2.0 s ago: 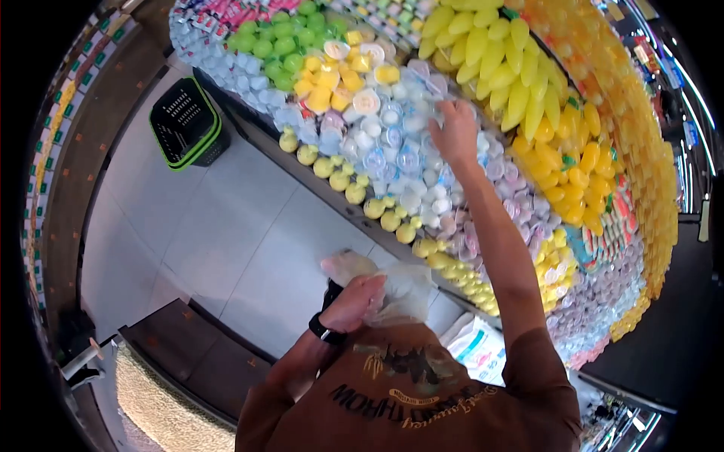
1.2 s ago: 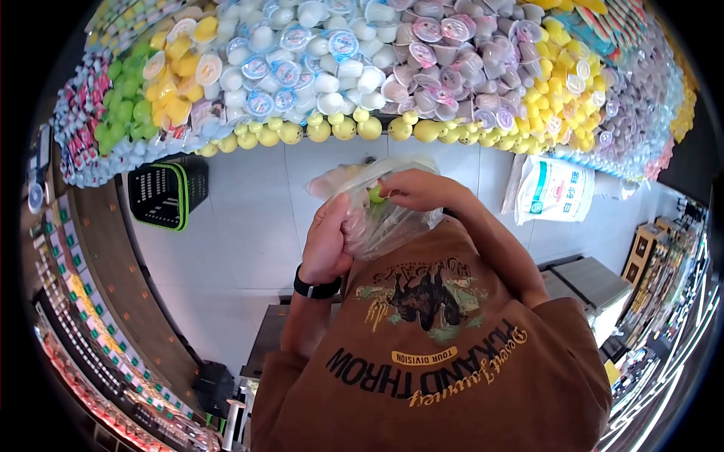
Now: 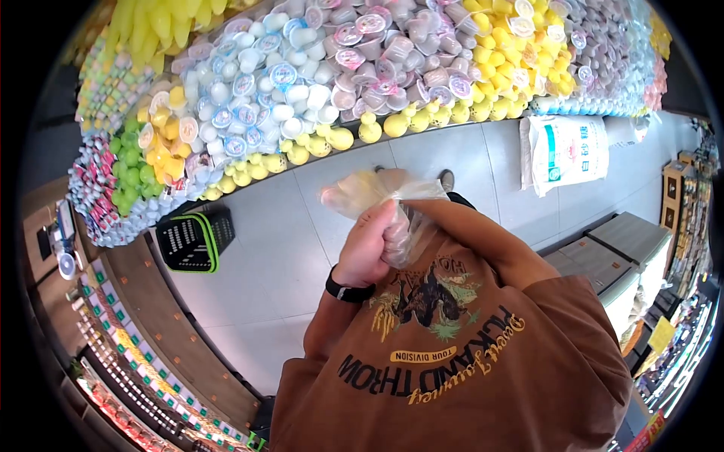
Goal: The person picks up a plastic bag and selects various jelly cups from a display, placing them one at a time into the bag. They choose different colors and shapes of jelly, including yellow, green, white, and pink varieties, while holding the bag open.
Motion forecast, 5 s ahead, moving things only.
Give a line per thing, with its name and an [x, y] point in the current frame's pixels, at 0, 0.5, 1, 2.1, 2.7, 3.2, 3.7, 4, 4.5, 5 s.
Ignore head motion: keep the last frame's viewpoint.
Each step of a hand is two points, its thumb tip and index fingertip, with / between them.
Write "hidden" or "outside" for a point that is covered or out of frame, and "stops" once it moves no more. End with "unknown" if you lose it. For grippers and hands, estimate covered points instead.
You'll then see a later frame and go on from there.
clear plastic bag: [396, 212] [527, 225] [602, 232] [638, 155] [644, 147] [633, 147] [636, 161] [647, 167] [654, 167] [654, 161]
pale purple jelly cup: hidden hidden [596, 226] [654, 129] hidden hidden hidden hidden hidden hidden
left hand: [389, 200]/[385, 226] [497, 206]/[510, 202] [599, 207]/[601, 214] [633, 143]/[633, 150] [638, 152]/[640, 164] [628, 158]/[630, 172] [629, 166]/[631, 179] [644, 170]/[642, 180] [651, 167]/[649, 175] [651, 160]/[650, 167]
right hand: [350, 199]/[342, 193] [489, 196]/[484, 183] [599, 236]/[596, 219] [661, 134]/[653, 126] unknown

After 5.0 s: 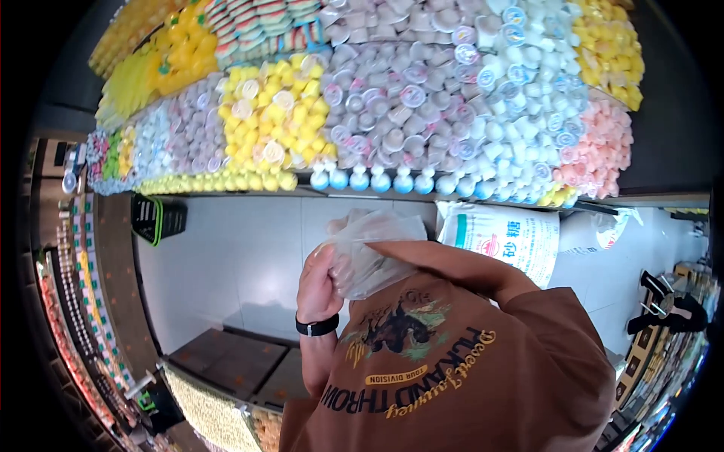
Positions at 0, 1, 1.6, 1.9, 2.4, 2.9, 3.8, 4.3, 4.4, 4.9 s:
clear plastic bag: [376, 251] [393, 255] [386, 261] [386, 253] [421, 256] [445, 251] [322, 258] [333, 259] [342, 257] [372, 261]
yellow jelly cup: hidden hidden hidden hidden [413, 244] [481, 208] [267, 79] hidden hidden hidden
round green jelly: hidden [390, 246] [388, 260] [389, 247] [415, 243] [438, 239] [308, 269] [318, 258] [328, 254] [363, 253]
left hand: [327, 242]/[336, 255] [339, 238]/[360, 236] [344, 242]/[365, 233] [341, 240]/[362, 234] [368, 228]/[379, 234] [395, 230]/[395, 246] [292, 262]/[300, 273] [294, 259]/[306, 264] [300, 257]/[313, 255] [322, 255]/[340, 253]
right hand: [348, 240]/[350, 239] [400, 243]/[403, 242] [360, 241]/[367, 247] [376, 236]/[369, 231] [416, 254]/[405, 241] [495, 206]/[475, 195] [270, 83]/[266, 71] [309, 154]/[309, 146] [344, 212]/[342, 209] [380, 255]/[368, 248]

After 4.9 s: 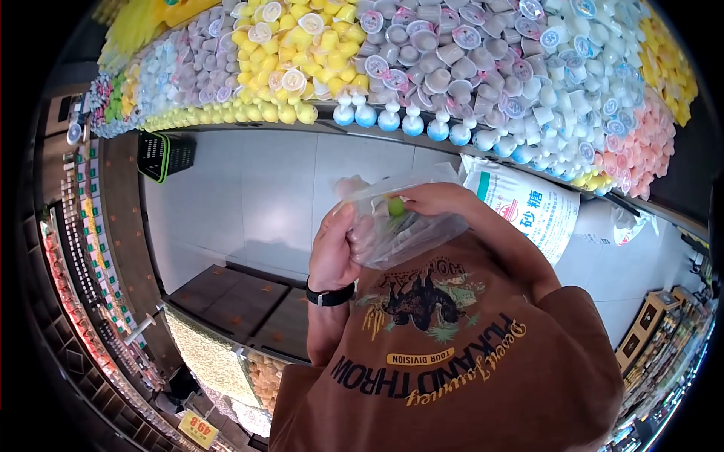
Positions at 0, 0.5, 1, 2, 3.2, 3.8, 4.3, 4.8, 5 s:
clear plastic bag: [405, 218] [396, 218] [411, 215] [418, 219] [420, 231] [363, 232] [239, 262] [199, 246] [178, 223]
white jelly cup: hidden hidden hidden hidden [457, 205] [395, 193] [242, 228] [196, 209] [166, 185]
round green jelly: [396, 207] hidden hidden hidden [412, 219] [356, 231] [228, 259] [199, 254] [181, 236]
left hand: [345, 204]/[367, 203] [350, 202]/[360, 220] [368, 199]/[370, 220] [374, 189]/[386, 202] [369, 219]/[392, 221] [313, 230]/[324, 239] [221, 259]/[228, 270] [186, 263]/[191, 270] [169, 255]/[175, 262]
right hand: [405, 206]/[392, 197] [363, 223]/[344, 212] [364, 205]/[350, 197] [403, 204]/[394, 195] [462, 215]/[450, 192] [407, 207]/[393, 177] [246, 237]/[238, 217] [196, 217]/[195, 202] [166, 193]/[165, 180]

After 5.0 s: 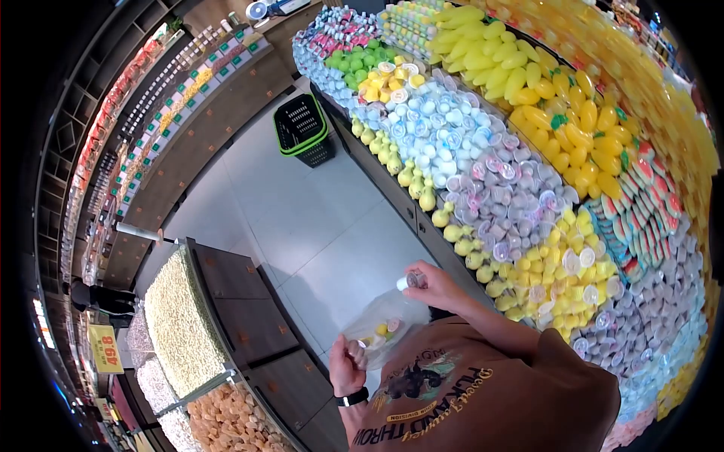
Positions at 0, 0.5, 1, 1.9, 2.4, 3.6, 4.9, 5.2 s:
clear plastic bag: [385, 325] [333, 239] [294, 193] [297, 124] [290, 120] [290, 115] [285, 109] [282, 108]
white jelly cup: [407, 282] [365, 221] [374, 138] [403, 73] hidden hidden hidden hidden
round green jelly: [379, 340] [336, 237] [286, 192] [297, 123] [286, 116] [290, 112] [288, 105] [284, 105]
left hand: [339, 336]/[345, 352] [292, 247]/[296, 263] [268, 187]/[267, 196] [271, 119]/[266, 129] [276, 107]/[270, 114] [278, 106]/[278, 111] [274, 102]/[268, 109] [275, 103]/[272, 108]
right hand: [406, 294]/[407, 272] [362, 227]/[366, 213] [371, 145]/[380, 131] [402, 72]/[403, 65] [403, 80]/[410, 82] [302, 98]/[301, 97] [289, 101]/[289, 101] [291, 114]/[292, 115]

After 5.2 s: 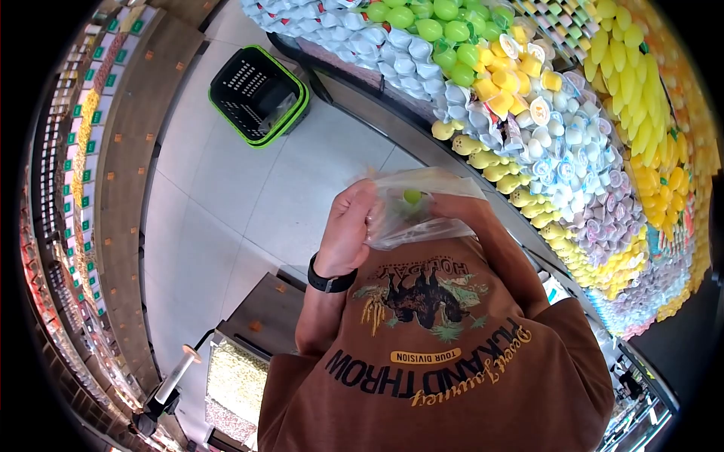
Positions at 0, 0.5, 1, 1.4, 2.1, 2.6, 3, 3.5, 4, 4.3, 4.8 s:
clear plastic bag: [416, 209] [406, 209] [419, 201] [407, 187] [386, 190] [377, 193] [409, 220] [467, 286] [530, 347] [548, 365] [572, 364]
round green jelly: [412, 197] [405, 200] [418, 185] [432, 169] [492, 18] hidden hidden hidden hidden hidden hidden
pale purple jelly cup: hidden hidden hidden hidden hidden hidden hidden hidden [532, 346] [538, 362] [566, 368]
left hand: [370, 185]/[371, 204] [371, 183]/[380, 196] [380, 172]/[389, 187] [361, 165]/[366, 182] [334, 187]/[346, 190] [355, 173]/[359, 188] [392, 200]/[383, 219] [462, 261]/[472, 268] [533, 333]/[533, 337] [557, 351]/[554, 356] [581, 355]/[576, 360]
right hand: [415, 197]/[400, 186] [408, 183]/[402, 184] [395, 192]/[391, 180] [438, 182]/[434, 154] [492, 26]/[493, 9] [376, 193]/[372, 190] [387, 199]/[385, 196] [459, 280]/[458, 265] [543, 354]/[536, 339] [540, 372]/[542, 358] [568, 373]/[569, 366]

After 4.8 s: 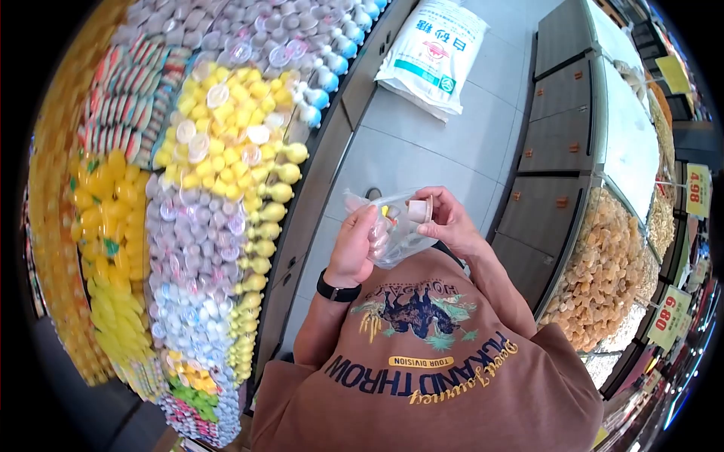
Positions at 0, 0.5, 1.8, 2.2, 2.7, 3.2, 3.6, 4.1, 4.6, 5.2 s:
clear plastic bag: [394, 228] [428, 115] [386, 37] [384, 50] [367, 73] [361, 93] [360, 75] [370, 74] [364, 56] [361, 43]
pale purple jelly cup: [420, 210] [436, 112] outside hidden outside hidden hidden hidden hidden hidden
purple jelly cup with pink lid: hidden hidden hidden [394, 61] [377, 82] [356, 108] [352, 86] [360, 78] [367, 72] outside
left hand: [371, 207]/[388, 208] [392, 104]/[399, 114] [363, 59]/[379, 62] [378, 81]/[400, 85] [368, 112]/[389, 109] [350, 135]/[374, 135] [354, 114]/[375, 110] [350, 106]/[369, 103] [345, 85]/[366, 87] [344, 81]/[366, 82]
right hand: [419, 229]/[418, 197] [445, 114]/[435, 101] outside unknown

